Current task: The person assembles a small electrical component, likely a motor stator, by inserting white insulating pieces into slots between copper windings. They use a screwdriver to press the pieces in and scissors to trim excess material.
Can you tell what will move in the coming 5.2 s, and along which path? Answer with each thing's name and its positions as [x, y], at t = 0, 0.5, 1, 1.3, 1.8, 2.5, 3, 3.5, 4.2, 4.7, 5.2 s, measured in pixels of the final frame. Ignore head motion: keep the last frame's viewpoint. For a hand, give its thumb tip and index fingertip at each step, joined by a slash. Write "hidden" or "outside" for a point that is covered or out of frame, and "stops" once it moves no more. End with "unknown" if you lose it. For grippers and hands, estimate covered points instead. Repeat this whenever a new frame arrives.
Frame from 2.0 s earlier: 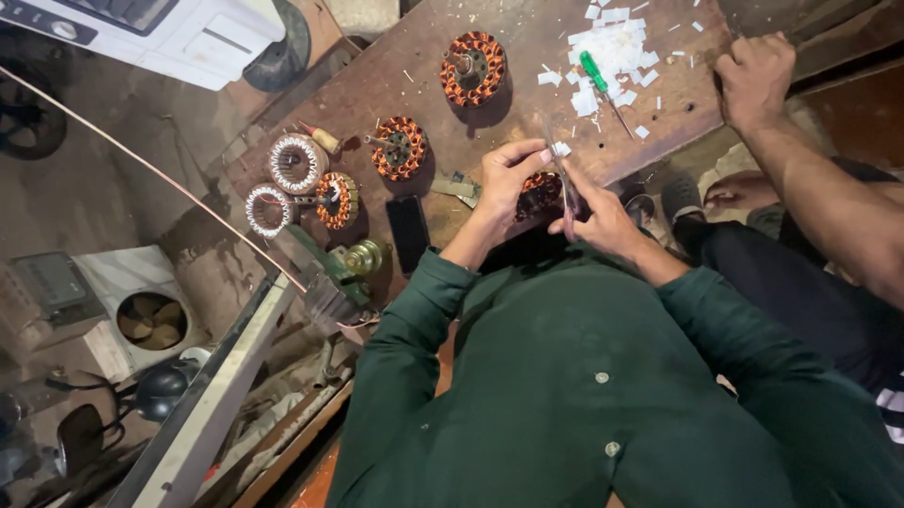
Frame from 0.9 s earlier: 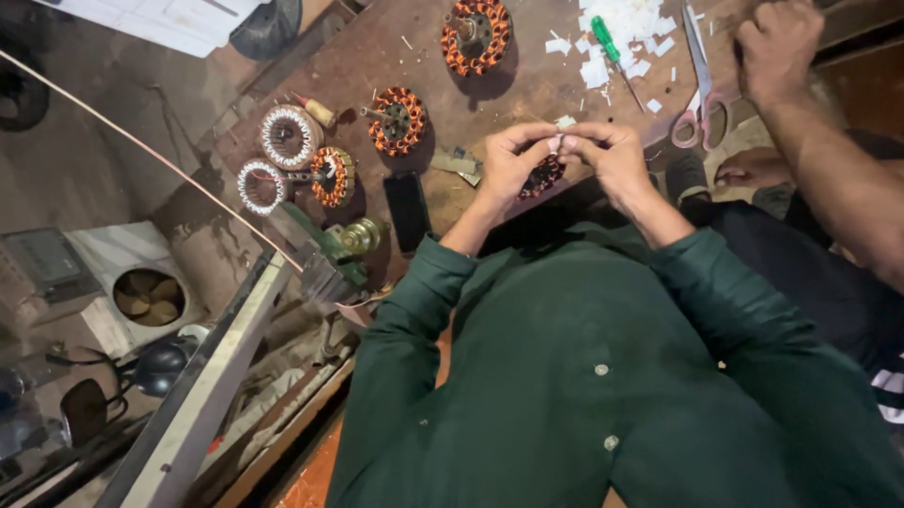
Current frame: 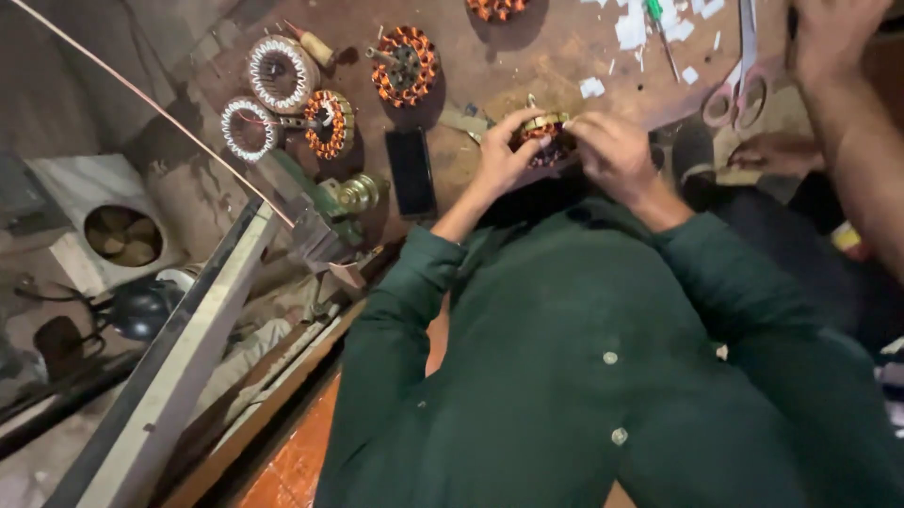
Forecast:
copper-wound motor stator with shaft: [545, 141] [525, 160] [532, 161] [534, 167] [547, 177] [581, 195] [591, 202] [610, 198] [566, 187] stops
green-handled screwdriver: [658, 24] [658, 24] [658, 24] [658, 24] [658, 24] [658, 24] [658, 24] [658, 24] [599, 120] [651, 140] [630, 131]
small white insulating piece: [564, 127] [528, 154] [535, 151] [535, 161] [552, 168] [590, 201] hidden hidden hidden hidden hidden
left hand: [546, 138]/[542, 111] [523, 159]/[527, 141] [531, 157]/[531, 141] [534, 163]/[532, 147] [550, 174]/[550, 157] [587, 211]/[586, 186] [596, 222]/[603, 204] [621, 206]/[609, 176] [572, 188]/[573, 170] stops
right hand: [582, 136]/[574, 124] [548, 163]/[541, 152] [548, 156]/[545, 147] [548, 169]/[543, 159] [566, 172]/[559, 162] [599, 206]/[603, 179] [614, 211]/[611, 185] [720, 130]/[730, 123] [583, 169]/[593, 160] [612, 163]/[616, 159] [597, 172]/[603, 167]

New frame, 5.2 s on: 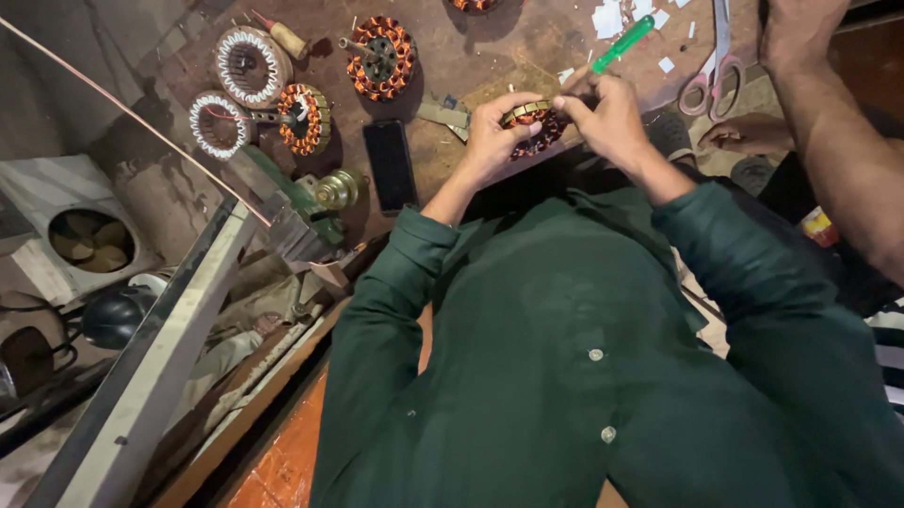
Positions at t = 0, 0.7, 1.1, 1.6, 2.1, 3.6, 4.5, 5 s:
copper-wound motor stator with shaft: [531, 128] [534, 124] [535, 125] [525, 125] [525, 125] [524, 115] [526, 107] [535, 102]
green-handled screwdriver: [600, 63] [646, 3] outside stops
small white insulating piece: hidden [577, 73] [572, 74] [541, 111] [540, 107] [529, 97] [538, 85] [561, 79]
left hand: [539, 125]/[541, 97] [539, 124]/[541, 95] [539, 125]/[541, 96] [534, 125]/[531, 99] [527, 115]/[530, 102] [536, 97]/[539, 82] [530, 101]/[524, 68] [543, 94]/[537, 67]
right hand: [561, 100]/[567, 95] [637, 61]/[635, 23] [579, 74]/[566, 43] [554, 122]/[547, 112] [560, 110]/[552, 101] [555, 112]/[535, 91] [555, 94]/[553, 76] [570, 83]/[569, 78]

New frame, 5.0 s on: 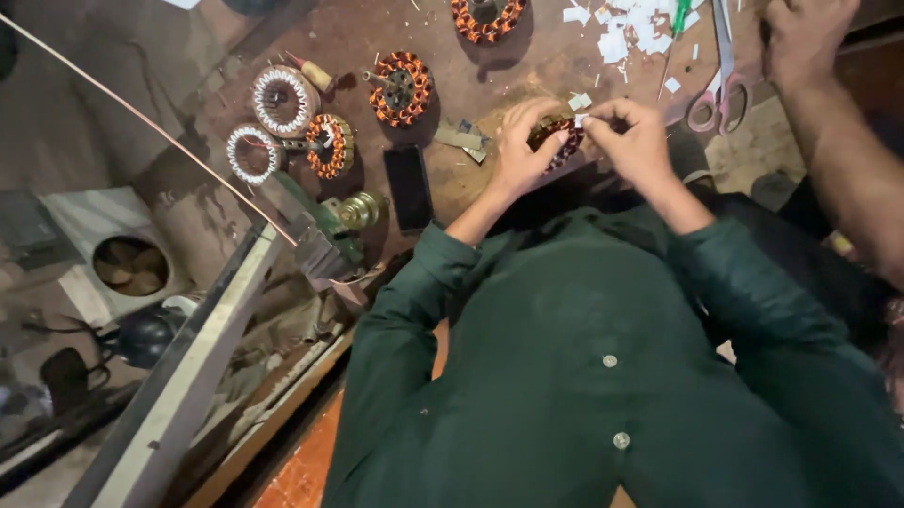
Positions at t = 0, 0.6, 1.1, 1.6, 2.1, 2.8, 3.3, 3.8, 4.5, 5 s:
copper-wound motor stator with shaft: [555, 141] [550, 151] [557, 146] [549, 143] [541, 144] [535, 143] [535, 139] stops
small white insulating piece: [579, 121] [569, 134] [571, 131] [582, 123] [551, 130] [542, 127] [544, 123] stops
left hand: [563, 135]/[557, 111] [564, 134]/[563, 133] [564, 134]/[565, 127] [548, 141]/[540, 114] [542, 136]/[541, 119] [541, 129]/[539, 116] [540, 129]/[538, 115] [542, 127]/[539, 114] stops
right hand: [587, 124]/[586, 119] [579, 133]/[574, 129] [574, 130]/[569, 123] [588, 128]/[588, 116] [569, 134]/[561, 125] [562, 137]/[546, 125] [552, 136]/[548, 124] [561, 125]/[559, 117] [564, 139]/[552, 120] [555, 137]/[543, 120]

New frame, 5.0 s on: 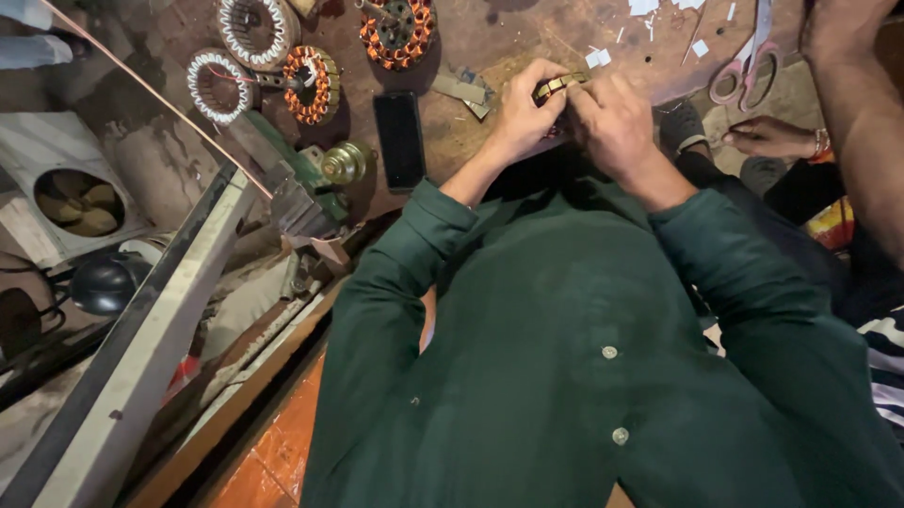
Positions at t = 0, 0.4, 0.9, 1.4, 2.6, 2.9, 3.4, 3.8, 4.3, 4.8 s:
copper-wound motor stator with shaft: [559, 102] [563, 106] [556, 112] [598, 101] [578, 127] [588, 98] [595, 102] [587, 74] [612, 80] [605, 81]
pink-handled scissors: [757, 42] [757, 42] [757, 42] [757, 42] [757, 42] [757, 42] [757, 42] [757, 42] [757, 42] [795, 15]
small white insulating piece: [574, 87] [576, 87] hidden hidden [584, 131] [594, 98] [602, 105] [616, 87] [634, 62] [621, 25]
left hand: [568, 89]/[566, 72] [570, 92]/[569, 76] [558, 101]/[561, 84] [597, 102]/[603, 79] [581, 142]/[573, 113] [586, 110]/[584, 87] [589, 115]/[586, 92] [595, 74]/[594, 45] [624, 80]/[631, 58] [622, 34]/[622, 25]
right hand: [580, 107]/[571, 87] [585, 90]/[585, 79] [576, 108]/[572, 98] [613, 95]/[616, 55] [589, 136]/[597, 103] [609, 107]/[611, 92] [611, 110]/[622, 79] [606, 72]/[610, 63] [640, 70]/[645, 58] [768, 56]/outside

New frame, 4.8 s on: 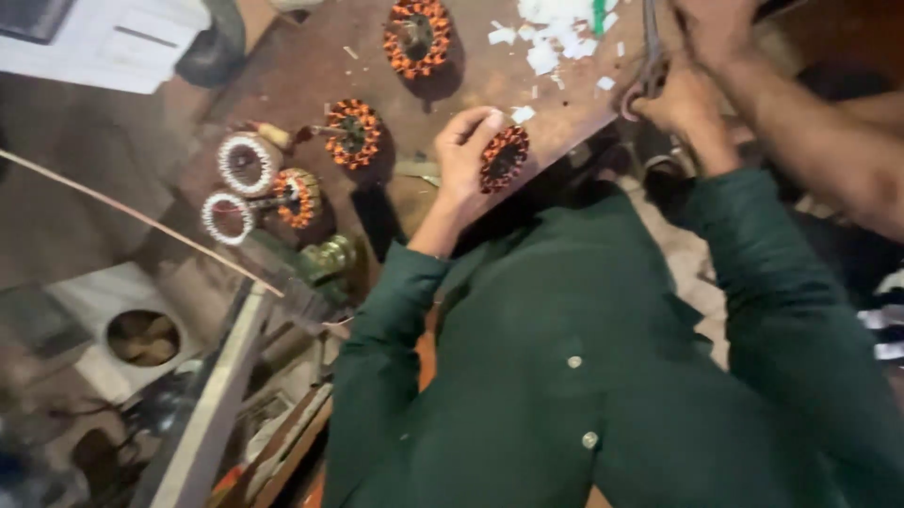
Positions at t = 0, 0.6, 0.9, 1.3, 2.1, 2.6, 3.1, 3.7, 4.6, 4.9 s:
copper-wound motor stator with shaft: [501, 158] [497, 166] [498, 165] [502, 158] [507, 171] [492, 158] [481, 158] [481, 158] [503, 178] [502, 178]
pink-handled scissors: [650, 63] [528, 162] [532, 159] [640, 59] stops
small white insulating piece: [497, 116] [501, 125] [505, 129] [515, 135] hidden hidden [487, 146] [485, 143] [509, 183] [506, 182]
left hand: [499, 122]/[500, 115] [499, 129]/[503, 123] [502, 130]/[507, 124] [512, 140]/[514, 130] [504, 157]/[502, 146] [492, 152]/[486, 134] [485, 154]/[480, 129] [484, 146]/[477, 130] [509, 192]/[495, 171] [507, 190]/[495, 170]
right hand: [632, 103]/[667, 40] [525, 214]/[525, 131] [536, 205]/[530, 134] [613, 95]/[631, 59] [510, 145]/[504, 143] [522, 142]/[522, 130] [508, 150]/[495, 144] [504, 147]/[494, 144] [520, 185]/[513, 162] [517, 182]/[512, 159]

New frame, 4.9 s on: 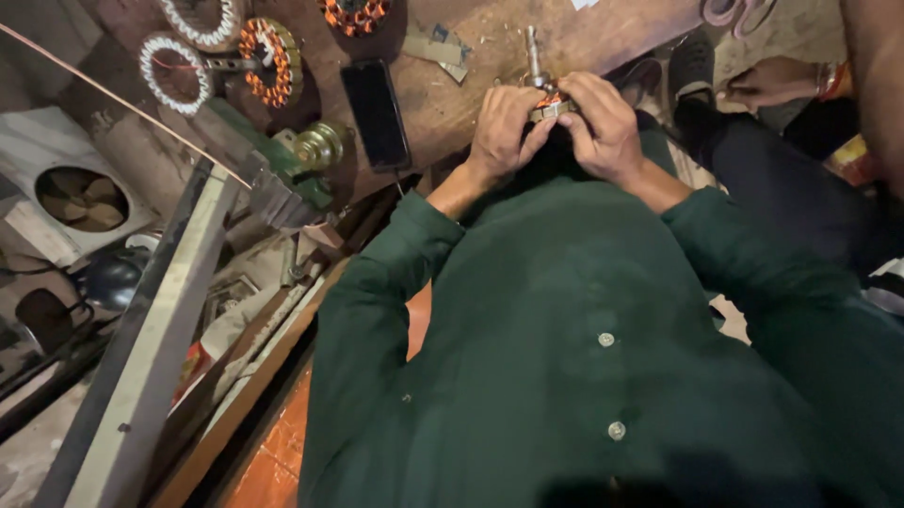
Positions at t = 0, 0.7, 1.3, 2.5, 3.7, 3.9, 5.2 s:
copper-wound motor stator with shaft: [548, 104] [551, 104] [549, 75] [559, 60] [524, 71] [538, 68] [542, 63]
small white insulating piece: hidden hidden hidden outside outside outside [555, 37]
left hand: [549, 121]/[542, 93] [561, 130]/[550, 66] [550, 73]/[535, 35] [563, 57]/[574, 17] [519, 65]/[515, 28] [538, 59]/[531, 26] [541, 47]/[543, 25]

